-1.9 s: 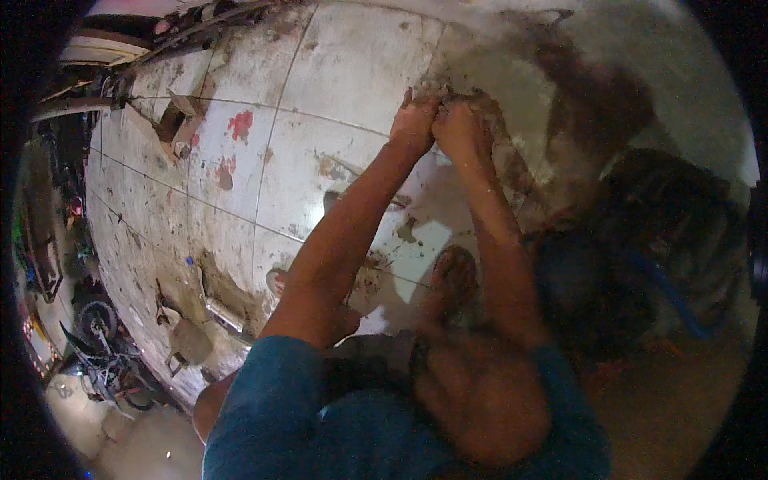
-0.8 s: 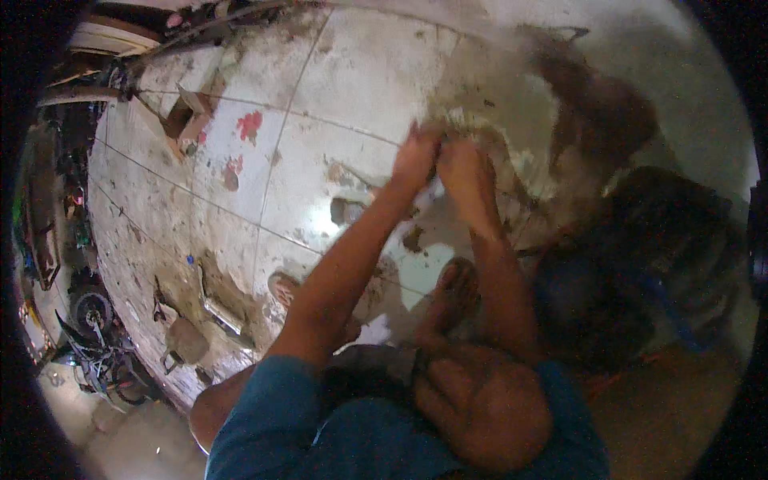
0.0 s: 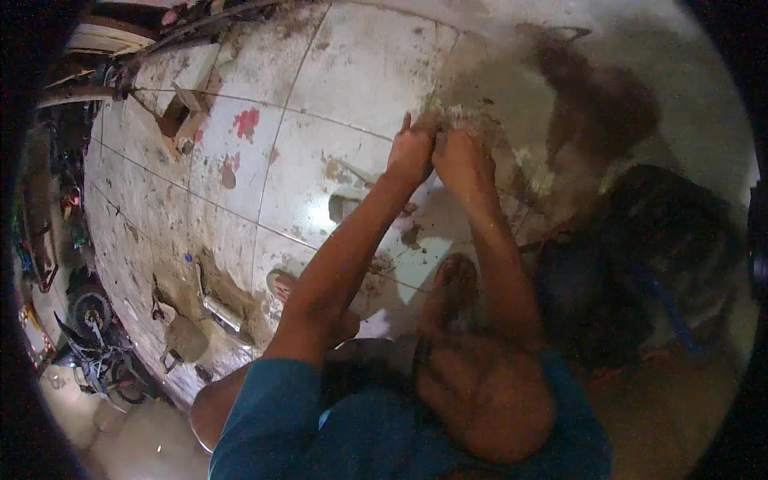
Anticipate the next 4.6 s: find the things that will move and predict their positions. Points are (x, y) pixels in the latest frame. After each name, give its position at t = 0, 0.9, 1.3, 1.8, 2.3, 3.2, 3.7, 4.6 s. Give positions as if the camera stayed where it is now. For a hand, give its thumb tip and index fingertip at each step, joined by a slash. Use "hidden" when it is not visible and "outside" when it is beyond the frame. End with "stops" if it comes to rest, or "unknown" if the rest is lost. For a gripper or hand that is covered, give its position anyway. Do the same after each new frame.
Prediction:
wide metal scraper with dark handle: (438, 136) (445, 129) (457, 156) (454, 137) (458, 125) (466, 137) (460, 124) (465, 141)
left hand: (435, 161)/(441, 139) (445, 142)/(448, 116) (450, 149)/(451, 124) (452, 149)/(451, 131) (455, 142)/(453, 125) (460, 142)/(462, 125) (460, 131)/(460, 112) (456, 144)/(458, 126)
right hand: (442, 154)/(447, 154) (445, 139)/(451, 137) (453, 144)/(458, 145) (451, 140)/(456, 142) (456, 133)/(461, 128) (465, 135)/(468, 131) stops

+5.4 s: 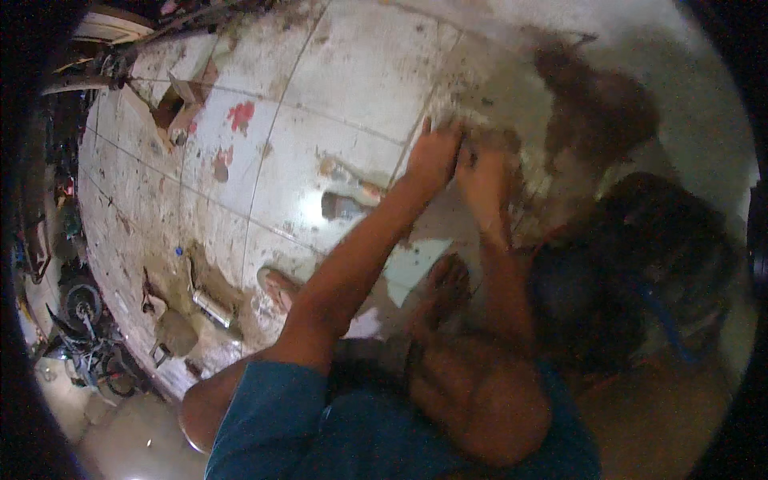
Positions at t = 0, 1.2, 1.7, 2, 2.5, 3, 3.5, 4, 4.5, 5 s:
wide metal scraper with dark handle: (464, 144) (466, 146) (468, 131) (472, 122) (469, 158) (468, 172) (475, 112) (470, 121) (465, 135) (464, 108)
left hand: (464, 146)/(468, 126) (462, 137)/(466, 117) (458, 157)/(464, 136) (466, 134)/(466, 118) (466, 159)/(472, 144) (471, 162)/(475, 144) (465, 129)/(469, 116) (471, 130)/(473, 111) (459, 127)/(459, 107) (460, 122)/(461, 104)
right hand: (466, 144)/(472, 144) (466, 135)/(472, 133) (463, 147)/(467, 141) (468, 133)/(471, 135) (470, 162)/(473, 161) (476, 159)/(480, 157) (473, 123)/(478, 124) (473, 123)/(478, 120) (465, 120)/(469, 121) (463, 117)/(467, 117)

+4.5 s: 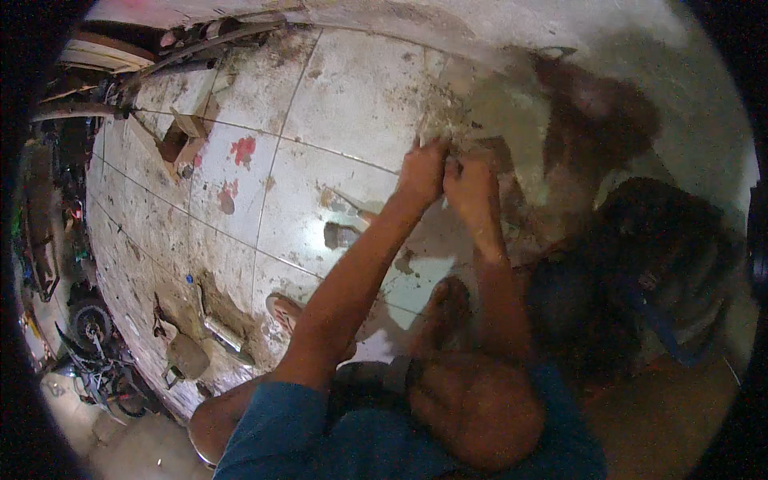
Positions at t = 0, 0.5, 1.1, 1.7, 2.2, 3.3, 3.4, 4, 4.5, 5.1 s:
wide metal scraper with dark handle: (452, 158) (450, 131) (442, 101) (457, 180) (456, 166) (461, 168) (458, 143) (461, 149) (464, 170) (468, 158)
left hand: (447, 151)/(445, 131) (448, 146)/(448, 127) (446, 121)/(446, 106) (455, 186)/(462, 160) (455, 168)/(458, 151) (459, 159)/(462, 142) (460, 154)/(462, 138) (459, 165)/(463, 149) (462, 173)/(471, 150) (465, 162)/(476, 139)
right hand: (450, 145)/(455, 145) (449, 142)/(453, 141) (444, 117)/(452, 118) (457, 191)/(469, 173) (454, 174)/(461, 167) (459, 160)/(467, 156) (457, 150)/(462, 149) (461, 163)/(466, 161) (466, 179)/(473, 171) (468, 167)/(473, 164)

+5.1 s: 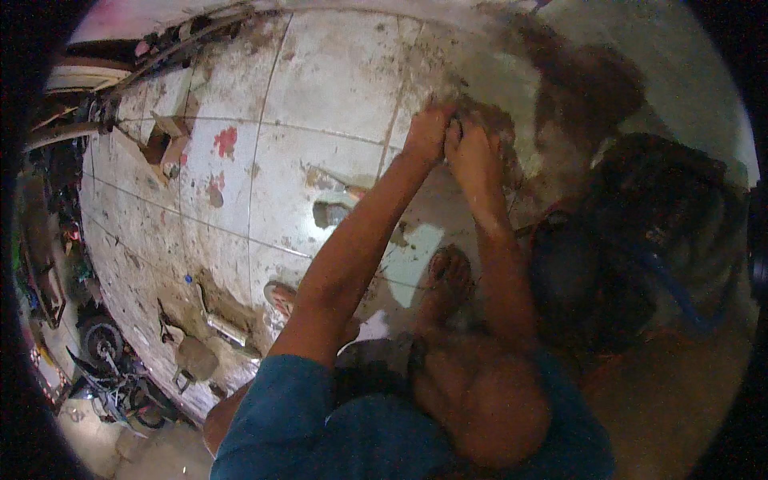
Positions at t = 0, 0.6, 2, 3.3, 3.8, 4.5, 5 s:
wide metal scraper with dark handle: (454, 124) (458, 108) (440, 142) (444, 104) (432, 107) (432, 96) (432, 120)
left hand: (452, 128)/(461, 105) (456, 131)/(462, 106) (430, 161)/(428, 135) (438, 145)/(443, 113) (428, 129)/(434, 103) (427, 118)/(433, 96) (424, 136)/(427, 108)
right hand: (454, 131)/(459, 128) (456, 130)/(463, 125) (439, 151)/(454, 133) (437, 126)/(445, 123) (428, 122)/(434, 120) (431, 114)/(437, 109) (429, 127)/(434, 126)

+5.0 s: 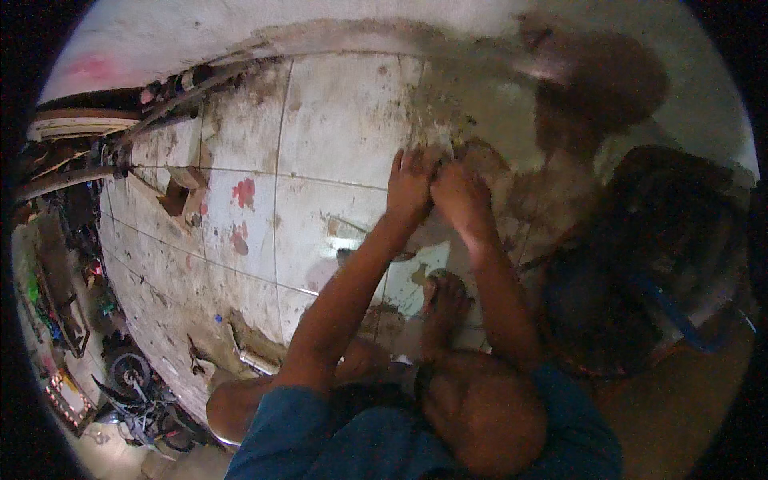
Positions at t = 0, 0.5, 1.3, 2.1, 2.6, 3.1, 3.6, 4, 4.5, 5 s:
wide metal scraper with dark handle: (440, 162) (422, 128) (417, 121) (446, 207) (456, 186) (449, 146) (463, 173) (454, 184) (447, 183) (402, 200)
left hand: (434, 177)/(434, 149) (423, 157)/(423, 133) (414, 149)/(418, 125) (439, 216)/(443, 189) (440, 199)/(448, 178) (442, 162)/(443, 143) (452, 181)/(454, 162) (445, 177)/(450, 158) (436, 198)/(440, 172) (385, 272)/(376, 260)
right hand: (438, 171)/(442, 168) (426, 155)/(431, 152) (420, 137)/(427, 139) (440, 222)/(449, 220) (451, 196)/(456, 189) (446, 165)/(452, 159) (462, 174)/(469, 171) (453, 180)/(464, 173) (445, 197)/(455, 180) (393, 239)/(389, 214)

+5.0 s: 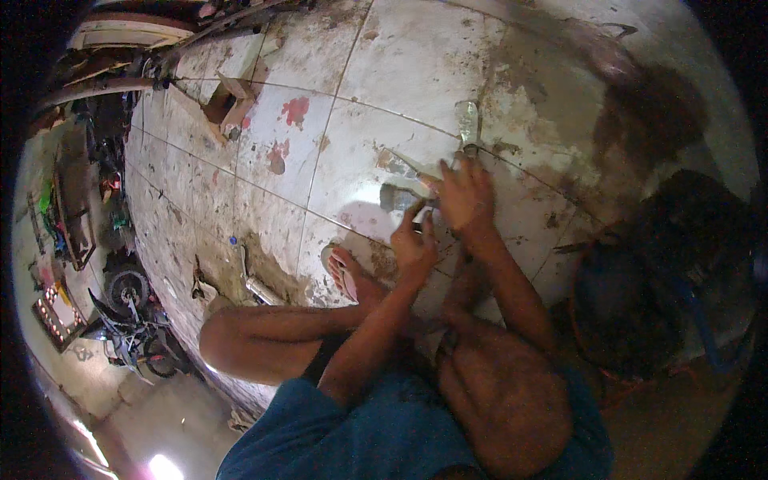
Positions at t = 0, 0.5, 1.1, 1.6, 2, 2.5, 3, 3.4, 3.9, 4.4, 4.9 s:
narrow scraper with orange handle: (422, 176) (577, 148) (581, 125) (598, 139) (574, 127) (579, 129) (594, 140) (559, 127) (577, 146) (567, 117) (572, 137)
left hand: (430, 216)/(422, 203) (508, 169)/(511, 140) (518, 139)/(528, 124) (523, 152)/(531, 138) (513, 138)/(516, 125) (517, 136)/(523, 120) (522, 143)/(533, 124) (506, 139)/(512, 125) (515, 142)/(524, 127) (508, 129)/(515, 121) (521, 148)/(526, 136)
right hand: (445, 186)/(447, 159) (514, 178)/(534, 153) (525, 150)/(531, 148) (535, 159)/(542, 158) (526, 145)/(530, 145) (528, 142)/(533, 146) (535, 149)/(540, 149) (521, 144)/(524, 148) (531, 145)/(540, 134) (524, 139)/(532, 128) (524, 160)/(531, 159)

